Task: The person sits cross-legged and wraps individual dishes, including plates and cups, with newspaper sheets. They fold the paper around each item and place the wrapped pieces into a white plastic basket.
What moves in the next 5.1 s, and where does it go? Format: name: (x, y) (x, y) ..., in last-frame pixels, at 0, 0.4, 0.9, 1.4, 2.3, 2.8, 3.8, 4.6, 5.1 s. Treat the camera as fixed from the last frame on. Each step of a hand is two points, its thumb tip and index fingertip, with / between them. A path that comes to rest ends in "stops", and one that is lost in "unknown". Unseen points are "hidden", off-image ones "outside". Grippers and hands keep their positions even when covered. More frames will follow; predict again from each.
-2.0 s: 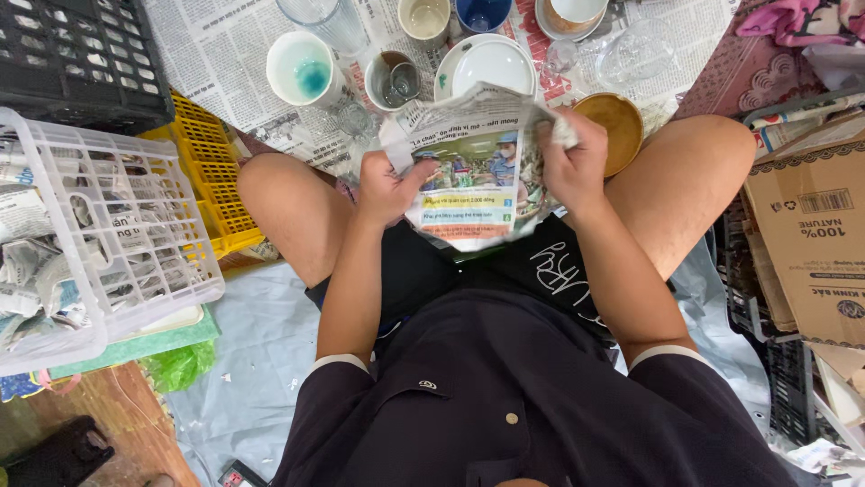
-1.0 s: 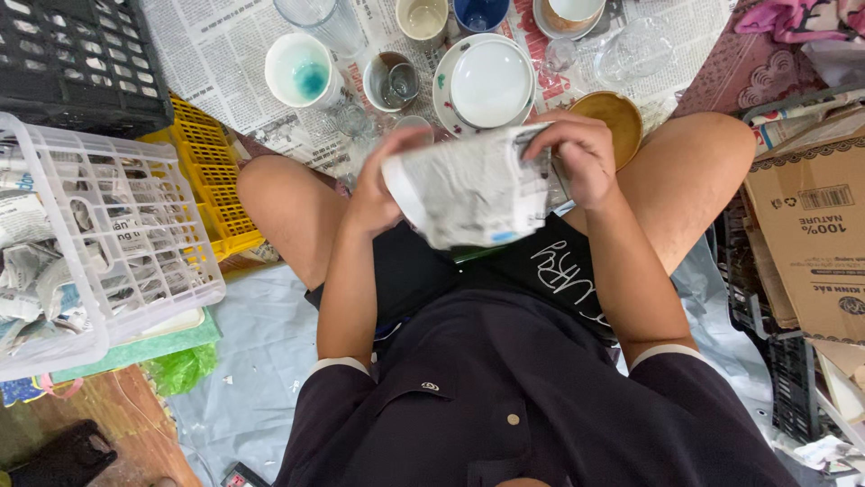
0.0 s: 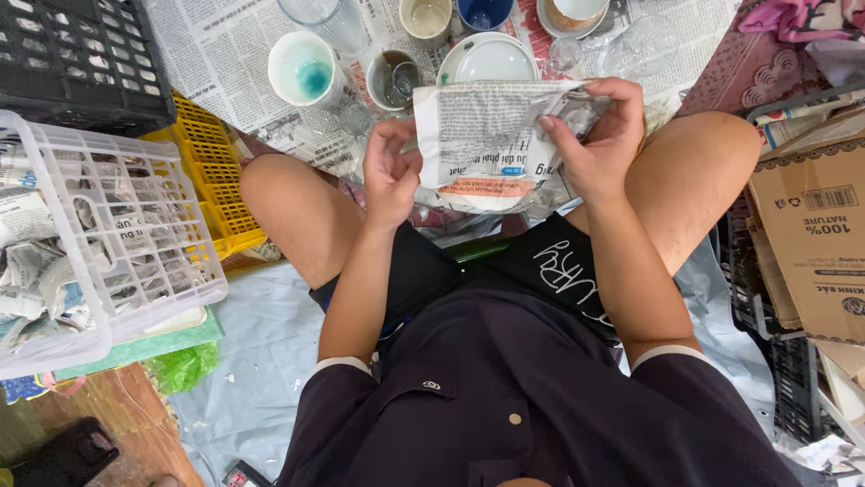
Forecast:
newspaper sheet with colored pictures: (495, 142) (504, 124) (493, 106) (477, 106) (453, 141) (490, 213) (498, 215) (479, 200) (488, 221)
left hand: (416, 169)/(407, 139) (441, 173)/(451, 160) (418, 147)/(430, 160) (401, 145)/(411, 141) (370, 139)/(293, 101) (456, 244)/(478, 187) (481, 177)/(471, 164) (417, 183)/(413, 178) (474, 189)/(460, 183)
right hand: (545, 121)/(593, 89) (552, 118)/(606, 85) (535, 128)/(612, 85) (522, 143)/(524, 124) (501, 161)/(532, 127) (505, 208)/(507, 184) (516, 165)/(531, 152) (533, 138)/(526, 134) (523, 154)/(509, 150)

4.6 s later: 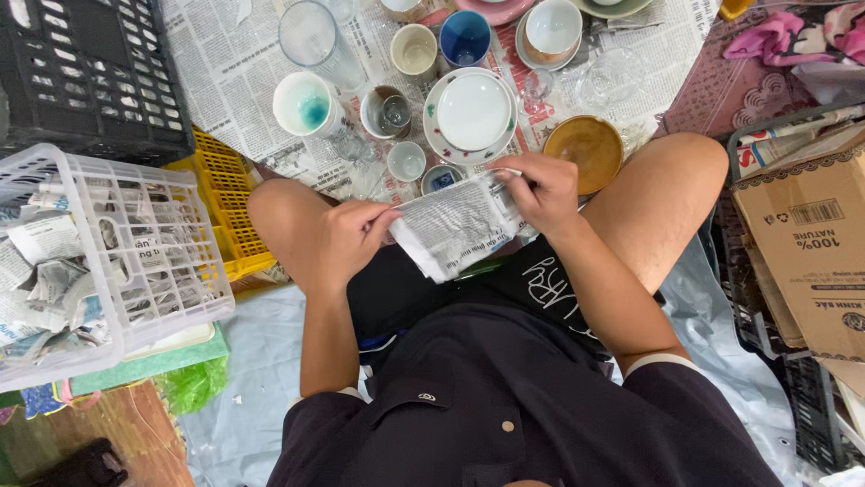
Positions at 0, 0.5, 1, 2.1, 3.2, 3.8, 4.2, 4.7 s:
newspaper sheet with colored pictures: (456, 226) (464, 245) (452, 248) (440, 198) (447, 213) (456, 218) (462, 225) (471, 238)
left hand: (398, 211)/(394, 206) (450, 216)/(437, 211) (447, 244)/(436, 223) (420, 194)/(422, 188) (392, 210)/(407, 201) (441, 208)/(435, 197) (446, 207)/(440, 199) (453, 233)/(449, 218)
right hand: (502, 169)/(495, 165) (495, 183)/(482, 180) (453, 209)/(446, 199) (471, 194)/(467, 174) (498, 187)/(474, 187) (468, 197)/(461, 171) (475, 195)/(474, 189) (468, 210)/(467, 198)

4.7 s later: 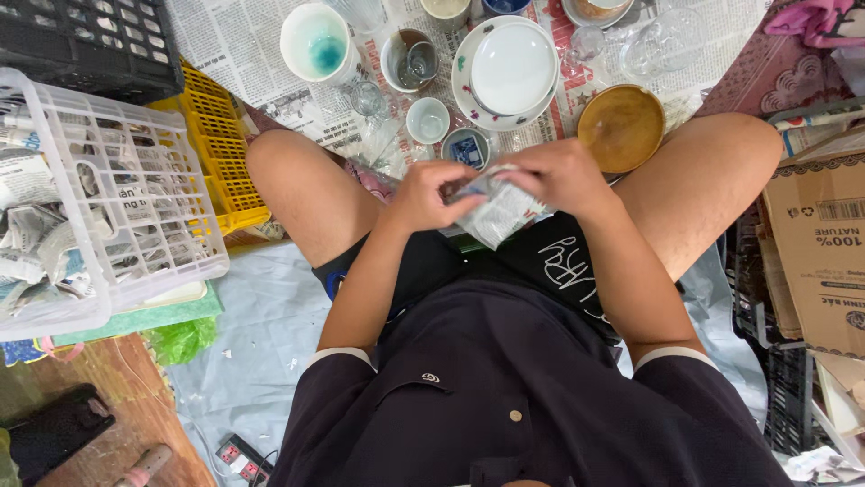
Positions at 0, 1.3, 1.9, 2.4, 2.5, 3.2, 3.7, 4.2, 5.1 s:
newspaper sheet with colored pictures: (497, 207) (470, 172) (477, 194) (491, 204) (489, 201) (491, 171) (495, 182) (478, 151) (478, 158)
left hand: (477, 199)/(474, 183) (456, 164)/(453, 154) (458, 172)/(446, 171) (475, 194)/(474, 183) (477, 190)/(473, 182) (476, 164)/(479, 154) (485, 187)/(485, 173) (467, 162)/(465, 150) (464, 155)/(468, 145)
right hand: (498, 176)/(498, 163) (505, 155)/(493, 142) (514, 169)/(494, 168) (492, 189)/(481, 176) (506, 178)/(481, 172) (511, 146)/(514, 137) (502, 166)/(504, 143) (499, 156)/(499, 146) (518, 157)/(493, 155)

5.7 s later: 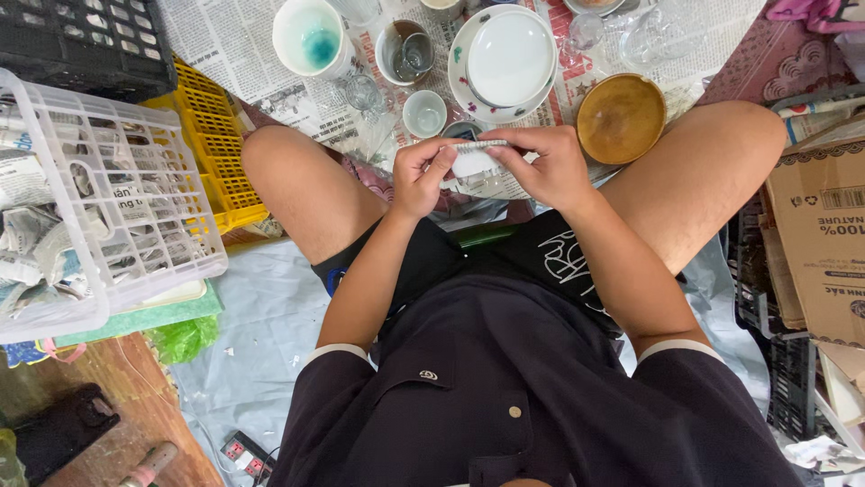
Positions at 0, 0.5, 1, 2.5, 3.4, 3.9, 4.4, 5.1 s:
newspaper sheet with colored pictures: (473, 157) (485, 159) (476, 152) (477, 147) (472, 152) (476, 150) (478, 158) (370, 143)
left hand: (454, 148)/(467, 145) (468, 160)/(465, 151) (465, 163)/(463, 150) (466, 159)/(460, 141) (465, 158)/(468, 137) (467, 161)/(465, 151) (478, 169)/(479, 173) (370, 156)/(365, 130)
right hand: (492, 150)/(488, 136) (479, 171)/(485, 137) (483, 162)/(493, 144) (486, 152)/(488, 136) (486, 152)/(484, 136) (485, 155)/(479, 144) (488, 156)/(489, 159) (462, 187)/(450, 148)

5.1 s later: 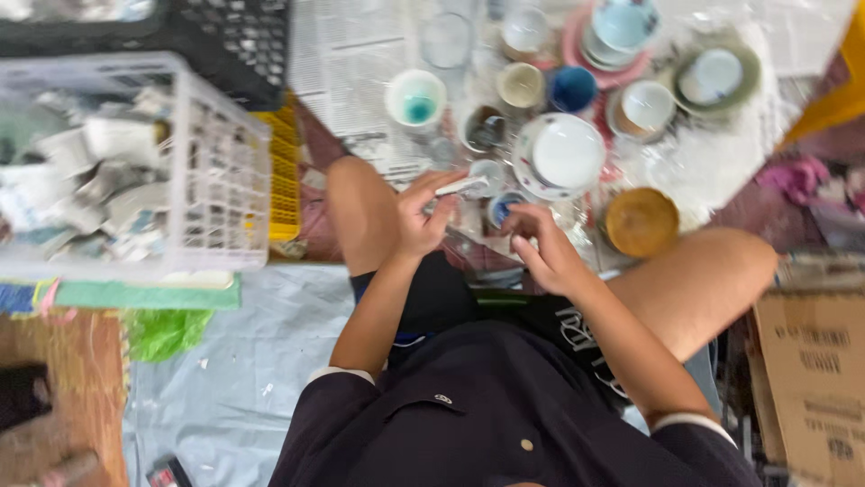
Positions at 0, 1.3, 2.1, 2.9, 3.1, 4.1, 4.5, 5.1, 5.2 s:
newspaper wrapping with blue headline: hidden outside outside outside outside (514, 237) (513, 237) (514, 243) (516, 247)
left hand: (456, 195)/(459, 174) (541, 158)/(545, 92) (533, 161)/(530, 102) (530, 159)/(533, 109) (531, 155)/(516, 98) (517, 246)/(506, 217) (519, 244)/(510, 212) stops
right hand: (516, 240)/(514, 207) (562, 159)/(545, 132) outside outside (594, 2)/(595, 6) (517, 275)/(522, 229) (521, 268)/(548, 263) (532, 259)/(537, 226) (529, 260)/(527, 220)

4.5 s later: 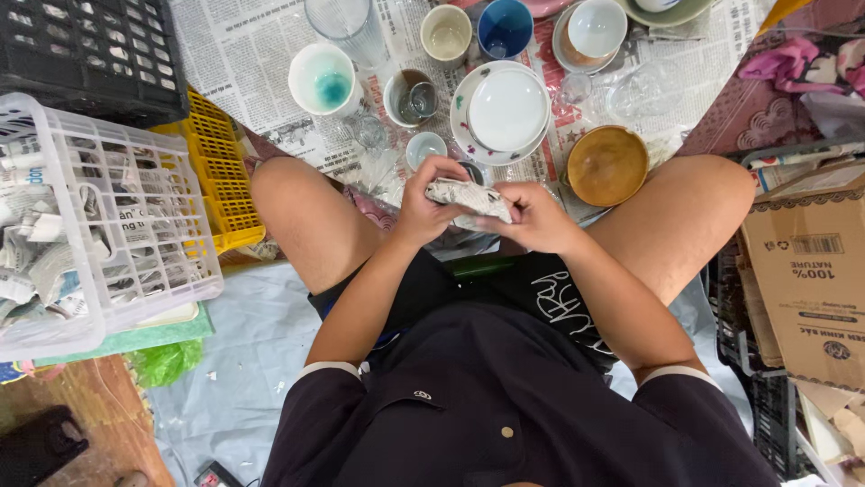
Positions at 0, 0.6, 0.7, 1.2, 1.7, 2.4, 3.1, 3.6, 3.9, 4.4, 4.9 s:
newspaper wrapping with blue headline: (469, 199) (468, 209) (471, 212) (476, 207) (476, 213) (463, 176) (448, 171) (495, 190) (493, 185) (472, 187) (479, 202)
small white saucer: hidden hidden hidden hidden hidden hidden (452, 179) (493, 208) (544, 226) (626, 158) (607, 156)
left hand: (476, 205)/(460, 173) (472, 197)/(454, 176) (473, 199)/(457, 177) (483, 205)/(460, 166) (416, 226)/(457, 136) (443, 244)/(470, 172) (444, 214)/(474, 204) (470, 229)/(493, 199) (461, 193)/(474, 175) (457, 184)/(454, 167) (471, 198)/(487, 186)
right hand: (486, 229)/(513, 218) (492, 220)/(487, 186) (491, 221)/(476, 180) (478, 220)/(496, 167) (485, 220)/(508, 176) (489, 220)/(494, 208) (506, 263)/(506, 190) (513, 204)/(518, 192) (572, 227)/(572, 218) (643, 164)/(650, 161) (593, 174)/(610, 165)

